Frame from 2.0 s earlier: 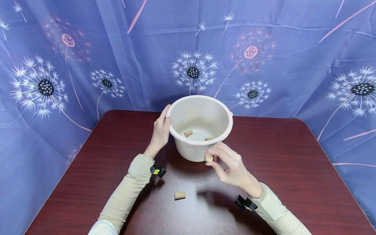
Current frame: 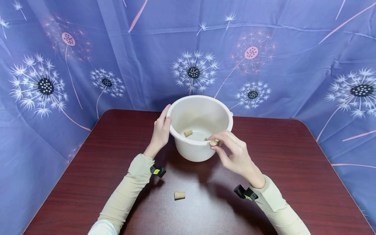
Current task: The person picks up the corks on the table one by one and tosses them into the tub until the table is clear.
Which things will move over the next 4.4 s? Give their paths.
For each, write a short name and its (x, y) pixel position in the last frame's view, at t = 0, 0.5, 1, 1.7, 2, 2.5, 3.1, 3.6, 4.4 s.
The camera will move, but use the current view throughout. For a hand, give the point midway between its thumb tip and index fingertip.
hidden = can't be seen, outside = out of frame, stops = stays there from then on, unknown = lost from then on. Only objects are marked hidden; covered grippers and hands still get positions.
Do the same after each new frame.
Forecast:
small tan cork: (213, 142) (213, 140) (212, 138) (211, 137) (213, 133) (215, 130) (197, 137) stops
right hand: (212, 143) (212, 140) (211, 138) (210, 136) (211, 134) (212, 131) (213, 136) (210, 146) (201, 164)

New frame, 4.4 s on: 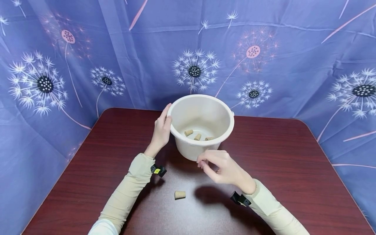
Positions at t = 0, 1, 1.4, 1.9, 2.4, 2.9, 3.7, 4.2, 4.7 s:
small tan cork: (180, 195) (180, 195) (180, 195) (180, 195) (177, 194) (177, 195) (177, 192) (176, 187) (176, 185)
right hand: (202, 164) (186, 186) (176, 192) (172, 196) (172, 197) (174, 197) (178, 194) (176, 189) (175, 185)

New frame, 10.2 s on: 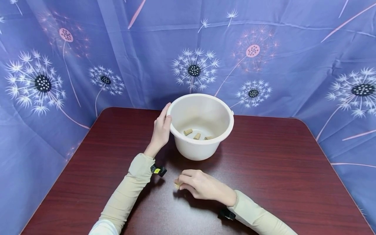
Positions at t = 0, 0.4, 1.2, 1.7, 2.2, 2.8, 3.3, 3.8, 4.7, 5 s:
small tan cork: (177, 185) (178, 185) (178, 185) (179, 184) (181, 181) (183, 179) (183, 177) (184, 176) stops
right hand: (180, 187) (180, 187) (180, 187) (182, 186) (184, 184) (187, 182) (186, 181) (187, 180) stops

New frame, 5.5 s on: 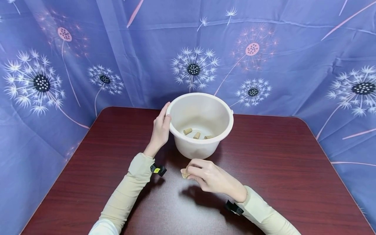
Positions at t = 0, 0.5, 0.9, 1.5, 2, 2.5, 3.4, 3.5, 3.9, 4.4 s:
small tan cork: (185, 174) (185, 174) (185, 173) (187, 170) (189, 169) (190, 167) (193, 162) (194, 162) (196, 160) (198, 155)
right hand: (188, 178) (188, 178) (189, 177) (190, 174) (192, 173) (193, 171) (194, 164) (195, 164) (197, 162) (199, 156)

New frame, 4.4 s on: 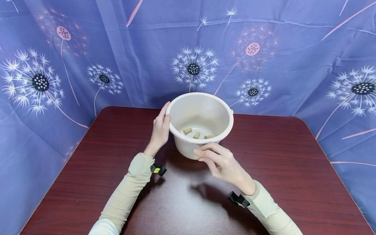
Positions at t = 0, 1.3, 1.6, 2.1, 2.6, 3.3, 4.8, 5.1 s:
small tan cork: (199, 155) (201, 151) (202, 149) (204, 146) (205, 144) (207, 140) (210, 132) (210, 130)
right hand: (199, 156) (203, 150) (204, 150) (205, 146) (206, 145) (208, 140) (211, 131) (212, 129)

